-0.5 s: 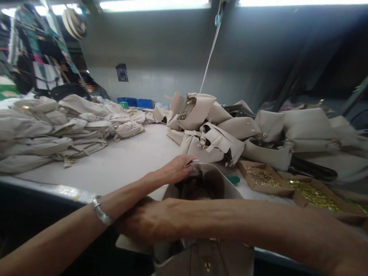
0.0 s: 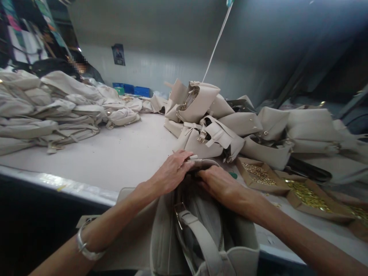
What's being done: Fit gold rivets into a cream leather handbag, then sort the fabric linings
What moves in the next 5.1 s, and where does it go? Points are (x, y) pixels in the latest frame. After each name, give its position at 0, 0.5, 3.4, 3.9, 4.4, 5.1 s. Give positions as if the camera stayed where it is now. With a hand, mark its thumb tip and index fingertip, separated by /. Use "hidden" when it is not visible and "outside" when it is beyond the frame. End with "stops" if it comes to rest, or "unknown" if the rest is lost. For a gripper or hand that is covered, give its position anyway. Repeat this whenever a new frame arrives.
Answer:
cream leather handbag: (198, 226) (195, 230) hidden hidden (220, 212) (233, 232)
small gold rivet: hidden hidden hidden hidden (308, 183) (227, 180)
left hand: (193, 161)/(198, 156) (186, 162)/(192, 163) unknown
right hand: (202, 181)/(202, 184) (196, 181)/(191, 187) (290, 193)/(293, 191) (288, 190)/(291, 190) (307, 182)/(304, 183) (229, 182)/(226, 179)

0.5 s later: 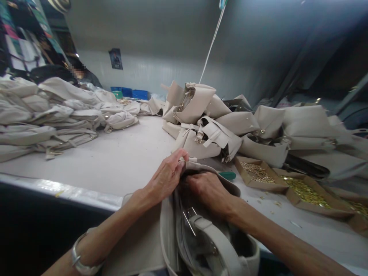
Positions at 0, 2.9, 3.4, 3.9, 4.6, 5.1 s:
cream leather handbag: (193, 230) hidden hidden (218, 211) (229, 231) (224, 226)
small gold rivet: hidden hidden hidden (304, 180) (223, 179) (218, 177)
right hand: (193, 181)/(189, 187) (289, 190)/(292, 188) (286, 187)/(290, 187) (303, 178)/(301, 180) (224, 180)/(222, 178) (219, 176)/(218, 176)

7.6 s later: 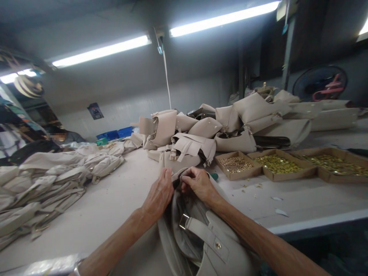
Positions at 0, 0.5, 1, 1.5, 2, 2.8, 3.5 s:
cream leather handbag: (195, 234) (193, 229) (187, 221) (182, 213) (179, 215) (189, 228) (159, 227)
left hand: (170, 185)/(175, 171) (165, 180)/(170, 169) (172, 172)/(174, 168) (171, 172)/(174, 169) (170, 174)/(175, 170) (166, 185)/(172, 167) (165, 167)/(173, 160)
right hand: (182, 178)/(183, 178) (180, 177)/(180, 177) (180, 179)/(179, 181) (177, 178)/(175, 179) (174, 179)/(181, 179) (177, 180)/(181, 178) (179, 190)/(176, 172)

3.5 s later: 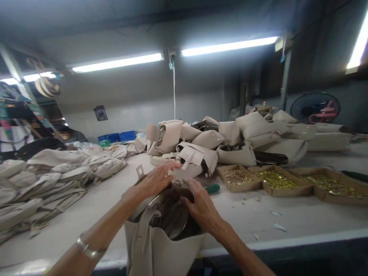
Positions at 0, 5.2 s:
left hand: (175, 172)/(181, 166) (164, 202)/(152, 213)
right hand: (185, 196)/(183, 179) (231, 210)/(230, 213)

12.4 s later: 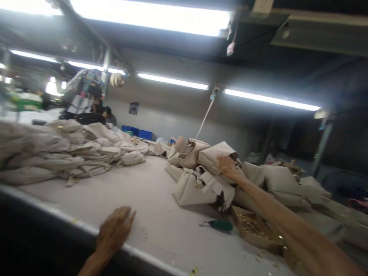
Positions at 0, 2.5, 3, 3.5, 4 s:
heap of beige fabric linings: (69, 150) (97, 142) (98, 140) (89, 126) (88, 136)
left hand: (132, 212)/(134, 213) (92, 146)/(95, 143) unknown

